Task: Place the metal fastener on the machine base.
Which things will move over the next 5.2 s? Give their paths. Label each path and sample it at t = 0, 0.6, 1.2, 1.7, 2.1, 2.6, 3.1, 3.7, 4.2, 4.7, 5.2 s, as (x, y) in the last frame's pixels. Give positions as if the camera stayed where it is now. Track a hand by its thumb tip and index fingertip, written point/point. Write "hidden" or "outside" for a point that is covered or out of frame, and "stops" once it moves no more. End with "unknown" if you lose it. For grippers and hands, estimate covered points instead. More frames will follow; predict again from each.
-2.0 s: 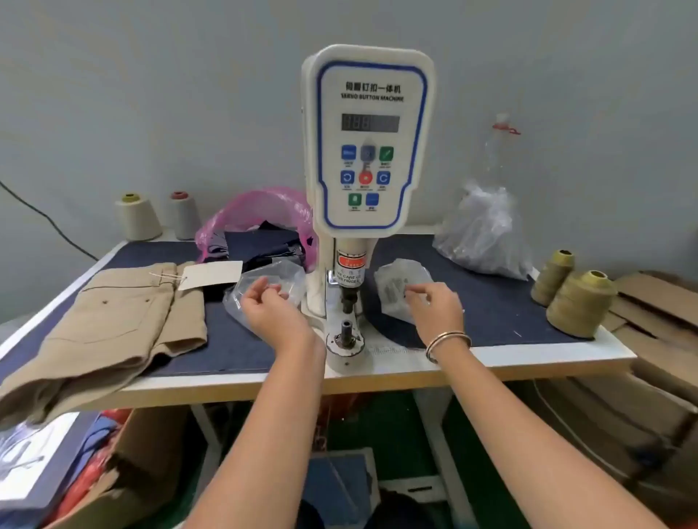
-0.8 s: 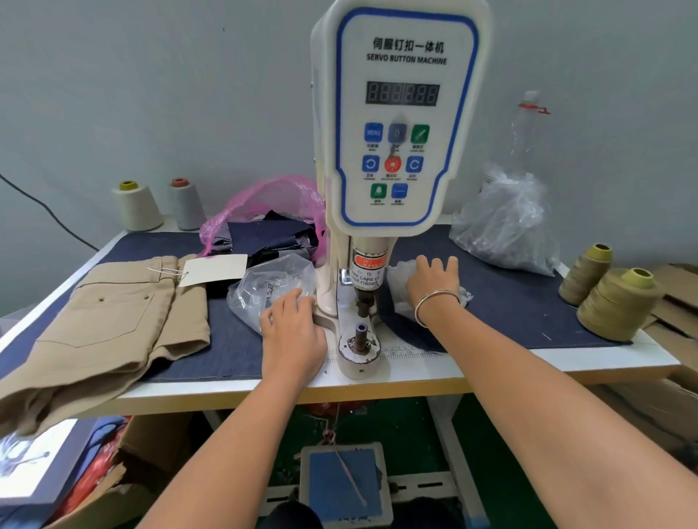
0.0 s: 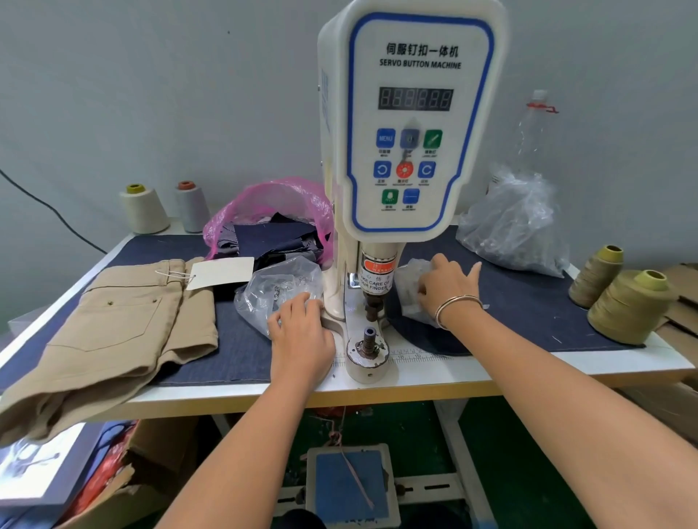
small metal fastener cap: hidden (390, 305) (378, 321) (379, 319) hidden hidden hidden hidden hidden hidden hidden
left hand: (316, 327)/(319, 307) (316, 325)/(318, 307) (317, 326)/(318, 306) (317, 326)/(318, 306) (294, 304)/(298, 284) (270, 299)/(276, 296) (251, 313)/(257, 304) (246, 311)/(249, 305) (249, 307)/(254, 302) (257, 307)/(262, 297) (252, 300)/(260, 299)
right hand: (422, 285)/(426, 288) (387, 307)/(392, 308) (372, 320)/(370, 329) (383, 315)/(373, 322) (404, 310)/(395, 304) (416, 316)/(402, 313) stops

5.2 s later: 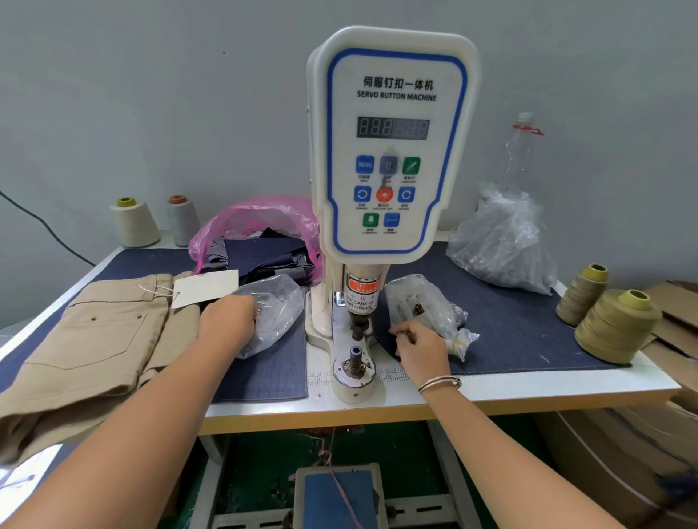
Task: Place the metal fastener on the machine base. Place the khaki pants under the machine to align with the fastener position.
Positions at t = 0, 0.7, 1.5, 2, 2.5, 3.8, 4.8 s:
khaki shorts with paper tag: (96, 351) (96, 351) (96, 351) (96, 351) (72, 357) (128, 366) (110, 367)
left hand: (240, 316)/(248, 315) (241, 306)/(244, 305) (358, 343)/(342, 336) (355, 345)/(345, 336) (181, 313)/(158, 299) (85, 272)/(85, 280) (149, 218)/(173, 219)
right hand: (400, 334)/(388, 330) (400, 334)/(388, 330) (400, 334)/(388, 330) (400, 334)/(388, 330) (401, 334)/(388, 331) (229, 323)/(230, 289) (200, 264)/(204, 234)

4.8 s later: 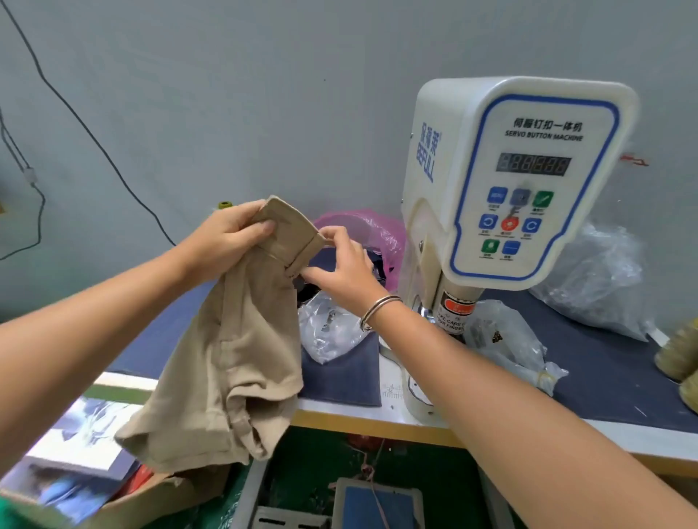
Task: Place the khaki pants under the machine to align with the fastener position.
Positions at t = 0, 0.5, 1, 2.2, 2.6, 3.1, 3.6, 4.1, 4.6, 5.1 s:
khaki shorts with paper tag: (234, 349) (299, 363) (334, 435) (414, 418) stops
left hand: (275, 225)/(289, 227) (306, 221)/(323, 226) (355, 278)/(358, 289) (403, 333)/(406, 332) (398, 326)/(401, 332) (400, 332)/(401, 330) stops
right hand: (304, 269)/(309, 242) (336, 266)/(371, 291) (398, 394)/(379, 375) (456, 355)/(453, 322) (451, 358)/(456, 328) (452, 356)/(449, 348) (449, 367)/(447, 345) stops

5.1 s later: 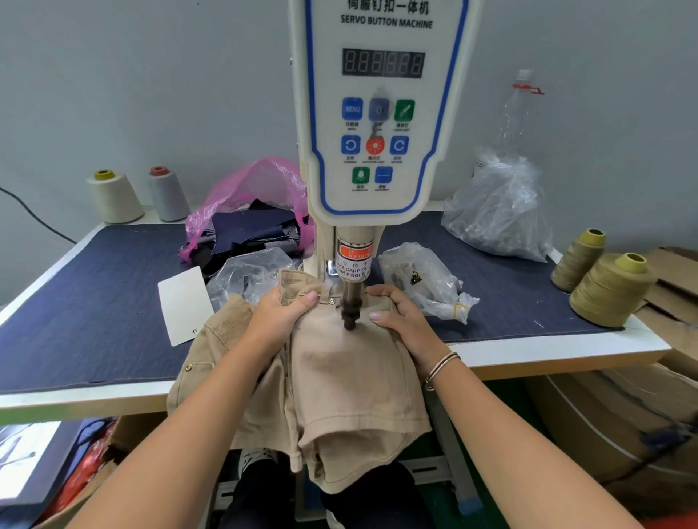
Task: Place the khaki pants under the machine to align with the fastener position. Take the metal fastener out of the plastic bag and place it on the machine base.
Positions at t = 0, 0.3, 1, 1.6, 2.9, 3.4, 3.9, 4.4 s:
khaki shorts with paper tag: (322, 378) (320, 378) (305, 401) (282, 403) (199, 400) stops
small metal fastener cap: hidden (349, 320) (325, 368) (268, 394) (250, 417) stops
small metal fastener cap: hidden hidden hidden hidden hidden (417, 268) (355, 310) (354, 309)
left hand: (315, 290)/(315, 286) (316, 292)/(316, 286) (307, 326)/(324, 318) (290, 317)/(281, 320) (261, 308)/(245, 316) stops
right hand: (368, 317)/(365, 294) (367, 318)/(366, 295) (370, 349)/(360, 323) (358, 347)/(343, 342) (418, 272)/(416, 271) (416, 268)/(419, 276) (353, 313)/(348, 321) (354, 309)/(341, 317)

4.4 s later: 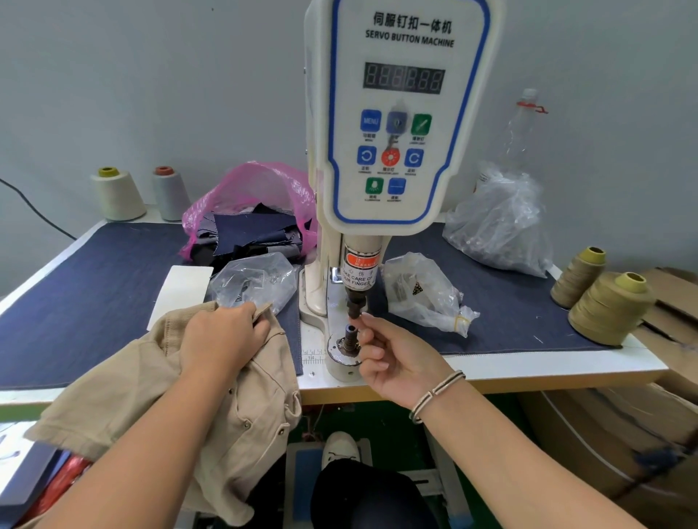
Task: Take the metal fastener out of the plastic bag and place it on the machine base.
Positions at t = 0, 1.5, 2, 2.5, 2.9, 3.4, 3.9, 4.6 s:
small metal fastener cap: (246, 423) (230, 405) (232, 406) (231, 405) stops
small metal fastener stud: hidden hidden hidden hidden (248, 262) (243, 290) (244, 296) (246, 299)
left hand: (261, 313)/(243, 324) (263, 327)/(243, 345) (265, 326)/(248, 335) (264, 325)/(247, 339) (232, 299)/(246, 299) (241, 293)/(238, 294) (244, 299)/(239, 299) (244, 302)/(239, 303)
right hand: (356, 317)/(343, 325) (257, 282)/(251, 291) (257, 282)/(249, 289) (262, 283)/(251, 290) (248, 258)/(242, 267) (244, 280)/(242, 290) (246, 286)/(241, 303) (251, 292)/(243, 300)

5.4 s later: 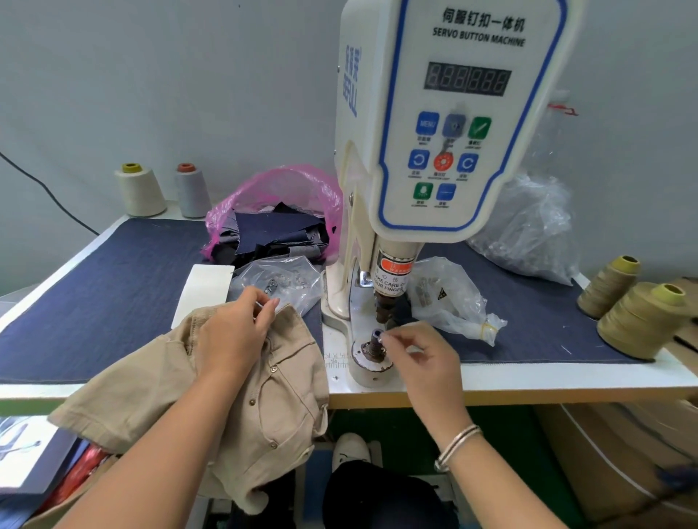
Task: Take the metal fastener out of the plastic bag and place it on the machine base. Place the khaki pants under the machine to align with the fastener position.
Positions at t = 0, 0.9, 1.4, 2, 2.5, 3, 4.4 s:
khaki shorts with paper tag: (213, 398) (228, 394) (330, 429) (372, 416) (356, 402) (356, 412) (367, 391)
small metal fastener cap: (252, 401) (257, 423) (373, 443) (445, 430) hidden hidden hidden
left hand: (275, 297)/(266, 308) (283, 282)/(280, 295) (372, 296)/(372, 307) (316, 323)/(311, 333) (343, 292)/(343, 300) (355, 317)/(344, 329) (344, 335)/(348, 328)
right hand: (377, 341)/(380, 343) (377, 341)/(367, 332) (368, 363)/(357, 362) (442, 365)/(421, 354) (399, 347)/(394, 328) (409, 318)/(393, 327) (397, 294)/(391, 294)

